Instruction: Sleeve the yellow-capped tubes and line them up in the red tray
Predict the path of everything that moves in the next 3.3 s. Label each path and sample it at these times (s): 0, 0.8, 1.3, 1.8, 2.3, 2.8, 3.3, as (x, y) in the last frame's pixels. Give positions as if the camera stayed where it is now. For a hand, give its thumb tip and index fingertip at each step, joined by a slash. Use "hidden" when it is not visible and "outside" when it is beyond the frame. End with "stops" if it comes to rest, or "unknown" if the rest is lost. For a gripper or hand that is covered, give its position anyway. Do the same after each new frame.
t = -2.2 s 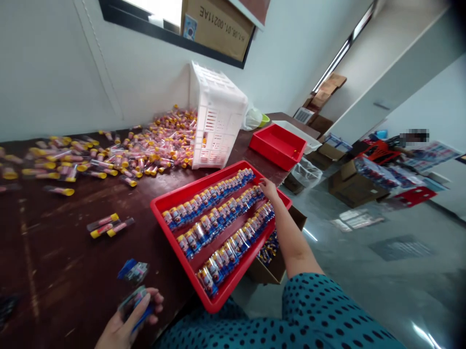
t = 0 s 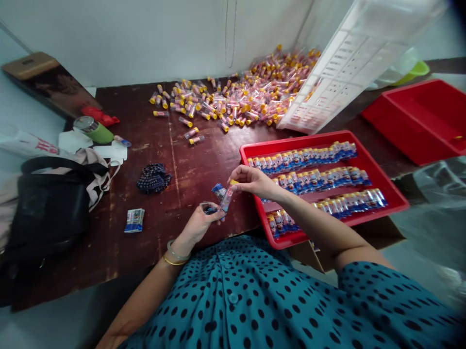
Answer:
stack of blue printed sleeves: (210, 208) (231, 203) (226, 205) (219, 209) (184, 209) (194, 203) (201, 208)
yellow-capped tube: (228, 197) (252, 199) (367, 163) hidden hidden hidden hidden
yellow-capped tube: (197, 140) (197, 140) (197, 140) (197, 140) (192, 146) (212, 191) (225, 187)
left hand: (227, 213)/(221, 211) (246, 205)/(242, 200) (240, 203)/(236, 201) (231, 207)/(229, 207) (189, 200)/(193, 201) (207, 201)/(207, 200) (219, 213)/(210, 211)
right hand: (231, 190)/(234, 181) (246, 202)/(245, 197) (362, 159)/(369, 154) (285, 141)/(282, 137) (191, 149)/(187, 145) (208, 196)/(211, 198) (231, 178)/(229, 173)

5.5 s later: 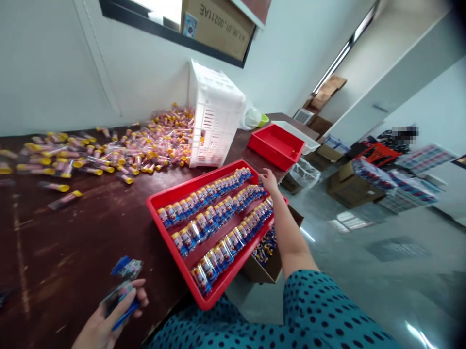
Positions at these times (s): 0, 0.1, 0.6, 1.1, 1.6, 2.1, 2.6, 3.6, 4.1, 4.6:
stack of blue printed sleeves: (120, 304) (111, 313) (103, 323) outside outside outside (69, 347) (119, 313) (131, 300) (95, 325)
yellow-capped tube: (65, 201) (65, 201) (65, 201) (79, 229) (95, 261) (121, 280) (134, 269) (150, 286) (234, 189) (265, 185)
left hand: (138, 294)/(140, 284) (133, 298)/(134, 290) (123, 306)/(125, 305) outside outside (88, 328)/(89, 324) (109, 333)/(96, 334) (143, 303)/(145, 292) (146, 285)/(149, 280) unknown
right hand: (255, 173)/(257, 169) (259, 180)/(261, 177) (201, 193)/(198, 191) unknown

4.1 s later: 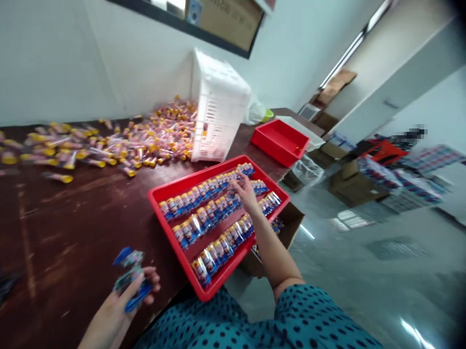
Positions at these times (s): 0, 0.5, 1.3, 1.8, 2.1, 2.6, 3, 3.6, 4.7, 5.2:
stack of blue printed sleeves: (133, 289) (98, 311) outside (46, 326) (83, 323) (90, 318) (109, 305) (124, 296) (128, 295) (109, 306)
yellow-capped tube: (236, 184) (267, 181) hidden hidden hidden hidden hidden hidden hidden hidden
yellow-capped tube: hidden hidden (118, 176) (95, 285) (113, 278) (131, 264) (131, 277) (145, 280) (254, 186) (225, 201)
right hand: (230, 184)/(231, 176) (264, 171)/(264, 169) (106, 179)/(110, 174) (81, 306)/(90, 301) (108, 287)/(110, 287) (138, 250)/(137, 243) (135, 268)/(138, 263) (146, 281)/(148, 271) (251, 178)/(250, 176) (224, 197)/(223, 192)

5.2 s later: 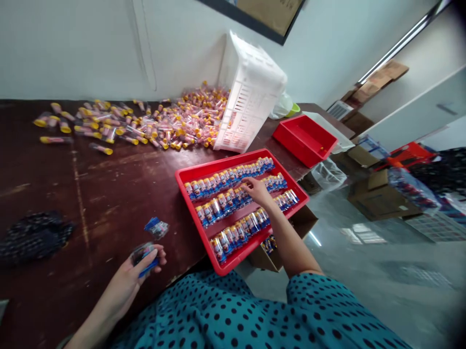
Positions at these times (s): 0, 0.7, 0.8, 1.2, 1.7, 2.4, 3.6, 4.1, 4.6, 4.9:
stack of blue printed sleeves: (145, 259) (128, 270) (126, 271) (102, 287) (92, 281) (114, 278) (106, 284) (129, 274) (145, 270) (154, 266)
yellow-capped tube: hidden hidden hidden hidden hidden (147, 226) (162, 248) (152, 245) (163, 256) (171, 254)
left hand: (160, 252)/(160, 248) (140, 261)/(149, 257) (139, 261)/(148, 259) (110, 273)/(126, 274) (102, 265)/(116, 267) (125, 264)/(135, 260) (135, 275)/(124, 279) (153, 271)/(145, 271) (161, 261)/(165, 257) (171, 259)/(172, 255)
right hand: (244, 185)/(242, 180) (211, 191)/(212, 184) (205, 190)/(206, 184) (138, 154)/(139, 148) unknown

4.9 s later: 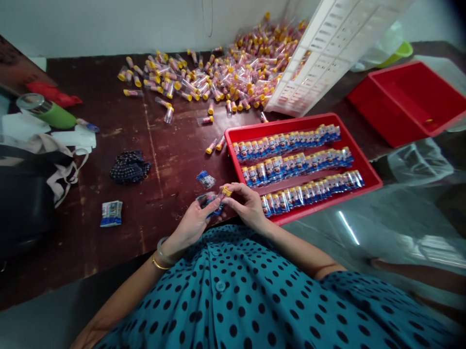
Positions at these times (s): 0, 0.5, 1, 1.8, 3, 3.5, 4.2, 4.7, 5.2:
stack of blue printed sleeves: (209, 203) (210, 200) (213, 200) (193, 202) (192, 203) (197, 199) (198, 205) (211, 204) (218, 200)
yellow-capped tube: (223, 198) (223, 196) (233, 189) (238, 150) hidden hidden hidden hidden hidden
yellow-capped tube: (211, 146) (211, 146) (211, 146) (211, 146) (223, 177) (236, 171) (228, 186) (231, 196) (230, 200)
left hand: (223, 200)/(223, 199) (224, 198)/(225, 195) (225, 193)/(226, 191) (203, 197)/(207, 199) (210, 203)/(206, 204) (215, 201)/(208, 200) (217, 212)/(209, 208) (225, 203)/(226, 202) (232, 198)/(231, 197)
right hand: (223, 201)/(225, 193) (224, 197)/(225, 194) (239, 180)/(238, 170) (244, 149)/(240, 145) (227, 175)/(222, 169) (235, 178)/(231, 179) (235, 178)/(232, 174) (234, 193)/(236, 190) (229, 206)/(233, 198)

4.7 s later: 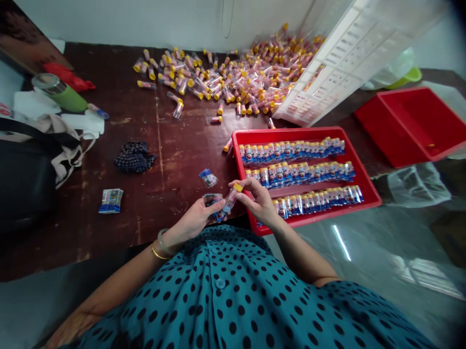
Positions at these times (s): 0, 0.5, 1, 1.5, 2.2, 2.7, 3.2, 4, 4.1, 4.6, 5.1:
stack of blue printed sleeves: (213, 202) (220, 199) (222, 196) (213, 195) (197, 192) (220, 192) (218, 198) (223, 200) (228, 200) (235, 201) (240, 200)
yellow-capped tube: (233, 196) (233, 199) (248, 188) (300, 152) hidden hidden hidden hidden hidden hidden hidden
yellow-capped tube: (228, 145) (228, 145) (228, 145) (228, 145) (221, 139) (245, 198) (254, 184) (247, 191) (246, 190) (247, 198) (248, 200)
left hand: (227, 202)/(227, 201) (234, 198)/(233, 197) (234, 191)/(235, 191) (224, 192)/(226, 195) (206, 190)/(209, 191) (237, 195)/(231, 192) (234, 202)/(229, 204) (240, 205)/(235, 203) (242, 203)/(240, 200) (250, 204)/(248, 204) (257, 203)/(253, 204)
right hand: (237, 193)/(239, 190) (231, 206)/(235, 198) (259, 179)/(260, 168) (292, 148)/(293, 145) (223, 144)/(224, 142) (239, 199)/(242, 198) (262, 179)/(257, 172) (253, 183)/(252, 177) (253, 185)/(254, 180) (252, 200)/(251, 196) (253, 201)/(252, 200)

